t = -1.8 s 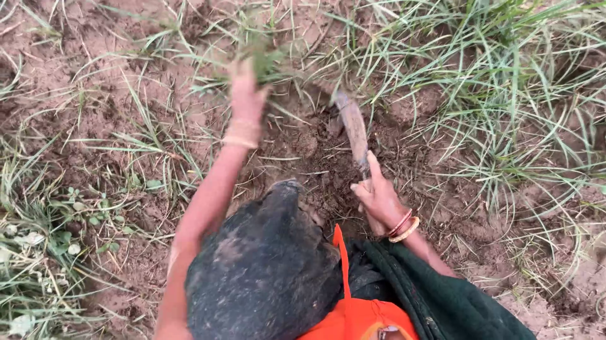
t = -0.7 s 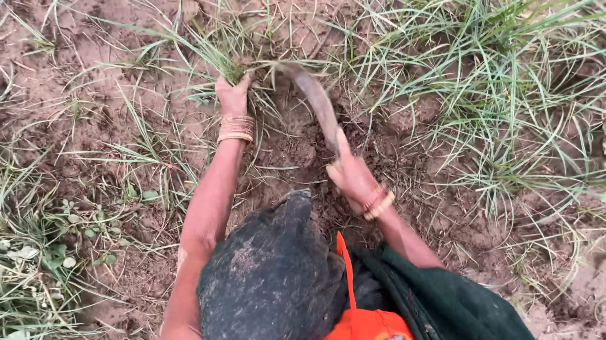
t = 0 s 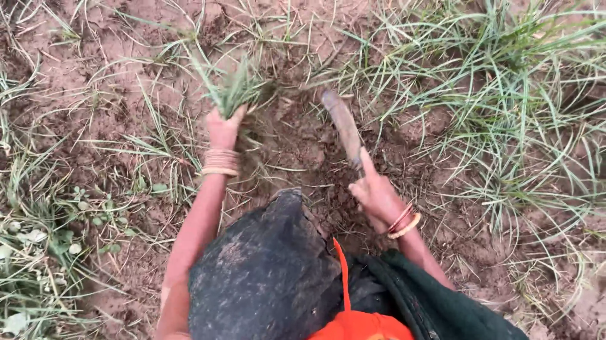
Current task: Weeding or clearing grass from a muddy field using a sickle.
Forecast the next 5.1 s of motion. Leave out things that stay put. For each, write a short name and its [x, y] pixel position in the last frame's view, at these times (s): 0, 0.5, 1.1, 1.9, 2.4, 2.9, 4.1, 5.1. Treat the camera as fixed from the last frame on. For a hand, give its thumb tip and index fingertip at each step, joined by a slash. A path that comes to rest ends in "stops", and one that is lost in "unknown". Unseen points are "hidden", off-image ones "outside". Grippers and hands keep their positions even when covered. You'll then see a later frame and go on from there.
curved metal sickle: [347, 130] [335, 130] [344, 128] [313, 136] [319, 129] [267, 144] [242, 81] [279, 125]
bunch of green grass: [235, 93] [265, 72] [297, 135] [181, 105] [232, 87] [126, 69] [192, 55] [175, 66]
left hand: [250, 113]/[242, 97] [257, 97]/[249, 95] [276, 142]/[276, 134] [203, 113]/[205, 114] [233, 97]/[230, 94] [153, 76]/[150, 74] [200, 70]/[200, 72] [176, 84]/[168, 84]
right hand: [352, 188]/[367, 148] [343, 184]/[354, 141] [350, 188]/[364, 149] [328, 192]/[336, 148] [330, 187]/[341, 144] [300, 198]/[297, 158] [273, 134]/[266, 91] [295, 182]/[302, 139]

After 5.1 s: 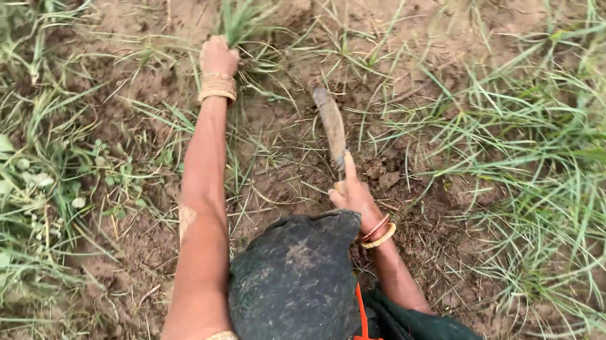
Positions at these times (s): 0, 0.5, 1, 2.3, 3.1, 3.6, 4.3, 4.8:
curved metal sickle: [334, 130] [327, 142] [325, 157] [405, 142] [377, 136] [517, 183] [494, 262] outside
bunch of green grass: [239, 30] [258, 122] [213, 130] [300, 67] [337, 44] [238, 71] hidden hidden
left hand: [233, 49]/[225, 46] [234, 142]/[240, 126] [208, 142]/[208, 137] [318, 85]/[310, 87] [336, 64]/[338, 55] [307, 117]/[306, 116] [549, 238]/[540, 227] [513, 296]/[526, 279]
right hand: [332, 192]/[352, 151] [333, 205]/[349, 162] [326, 225]/[344, 175] [385, 208]/[416, 172] [380, 193]/[401, 156] [523, 275]/[551, 217] [493, 313]/[525, 288] outside

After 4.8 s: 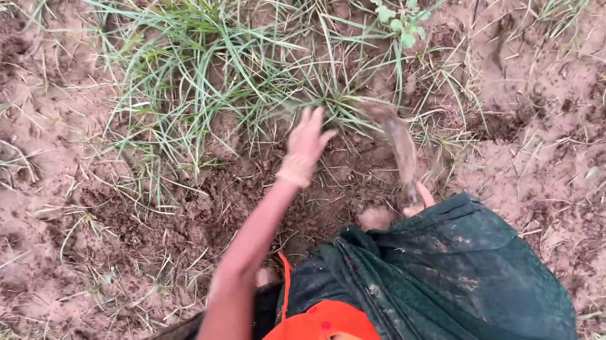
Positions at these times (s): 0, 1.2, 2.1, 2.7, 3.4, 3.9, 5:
curved metal sickle: [403, 149] [428, 140] [392, 151] [383, 150] [376, 127] [378, 127] [341, 108]
bunch of grass and leafy weeds: [329, 100] [332, 94] [320, 97] [297, 125] [307, 79] [287, 119] [280, 72]
left hand: [333, 130]/[321, 112] [330, 109]/[323, 101] [332, 104]/[322, 100] [322, 120]/[319, 115] [314, 98]/[299, 90] [301, 121]/[301, 117] [286, 83]/[281, 87]
right hand: [403, 202]/[415, 174] [420, 199]/[444, 166] [408, 202]/[415, 163] [400, 195]/[402, 165] [386, 182]/[398, 144] [387, 183]/[400, 146] [358, 166]/[368, 127]

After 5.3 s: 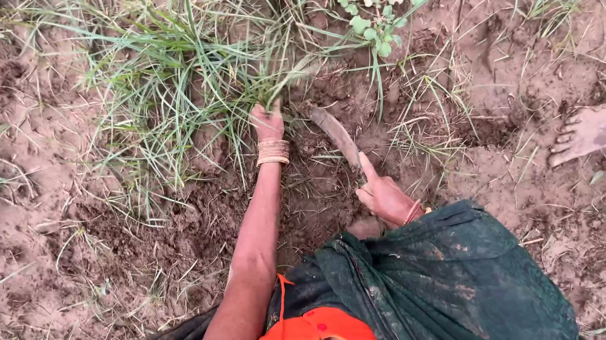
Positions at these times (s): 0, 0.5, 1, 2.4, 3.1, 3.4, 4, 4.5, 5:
curved metal sickle: [341, 139] [332, 142] [350, 138] [419, 126] [459, 125] [445, 127] [440, 116] [418, 88] [457, 92]
bunch of grass and leafy weeds: [273, 87] [267, 105] [292, 97] [339, 84] [433, 77] [413, 72] [381, 32] [356, 25] [346, 43]
left hand: [278, 99]/[272, 107] [277, 114]/[261, 118] [276, 124]/[271, 107] [348, 88]/[346, 79] [405, 70]/[411, 59] [399, 70]/[399, 55] [354, 39]/[352, 24] [342, 49]/[339, 31] [344, 44]/[335, 35]
right hand: [359, 192]/[366, 149] [353, 192]/[356, 150] [359, 196]/[374, 157] [414, 186]/[437, 146] [440, 173]/[468, 145] [433, 181]/[460, 145] [424, 173]/[451, 142] [408, 148]/[433, 109] [428, 159]/[457, 127]

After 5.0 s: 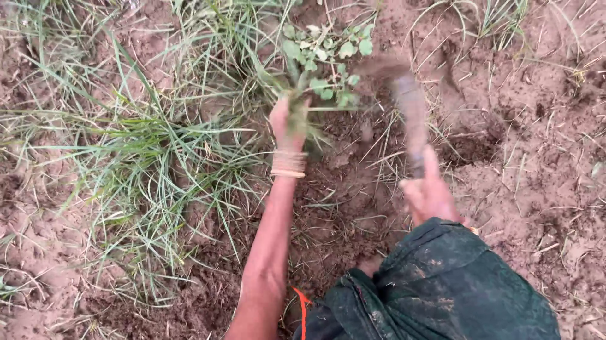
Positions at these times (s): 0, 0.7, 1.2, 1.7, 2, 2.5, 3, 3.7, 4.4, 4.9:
curved metal sickle: [415, 118] [412, 89] [389, 116] [400, 113] [396, 122] [330, 143] [323, 150] [296, 135] [320, 160] [327, 134]
bunch of grass and leafy weeds: [301, 90] [306, 31] [282, 75] [290, 117] [324, 135] [148, 254] [303, 122] [274, 93] [244, 134] [306, 132]
left hand: [299, 92]/[289, 85] [317, 43]/[308, 37] [301, 75]/[294, 73] [312, 147]/[288, 125] [316, 167]/[310, 156] [169, 241]/[177, 240] [261, 136]/[262, 97] [258, 120]/[253, 118] [253, 165]/[246, 150] [303, 164]/[291, 147]
right hand: [402, 188]/[424, 150] [411, 156]/[433, 109] [400, 190]/[413, 135] [398, 178]/[417, 138] [391, 187]/[410, 146] [350, 202]/[359, 157] [324, 186]/[330, 148] [325, 181]/[321, 141] [340, 224]/[349, 177] [337, 181]/[340, 138]

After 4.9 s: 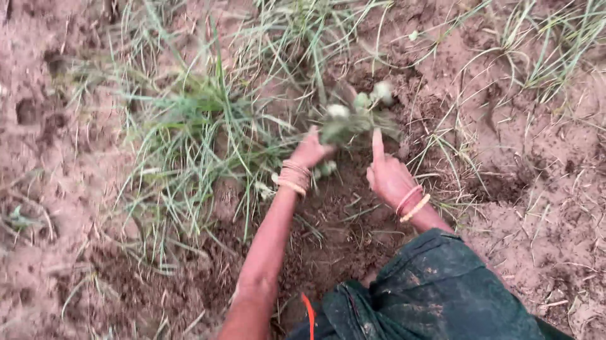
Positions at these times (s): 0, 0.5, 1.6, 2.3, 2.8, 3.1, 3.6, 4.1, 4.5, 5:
curved metal sickle: [373, 123] [355, 121] [410, 144] [365, 182] [352, 193] [331, 177] [341, 189] [354, 184] [352, 187] [353, 189]
bunch of grass and leafy weeds: [347, 123] [310, 82] [272, 172] [190, 197] [320, 158] [293, 137] [310, 151] [305, 146] [302, 133] [252, 163]
left hand: [337, 153]/[327, 136] [317, 100]/[311, 94] [282, 192]/[279, 184] [212, 197]/[223, 187] [309, 177]/[281, 162] [294, 159]/[270, 151] [299, 177]/[290, 164] [286, 171]/[274, 158] [288, 159]/[282, 147] [256, 181]/[258, 170]
right hand: [371, 171]/[386, 129] [377, 175]/[381, 134] [409, 213]/[427, 171] [385, 240]/[392, 196] [359, 226]/[358, 185] [354, 223]/[352, 180] [369, 239]/[364, 195] [369, 238]/[371, 195] [368, 240]/[371, 199] [371, 247]/[373, 204]

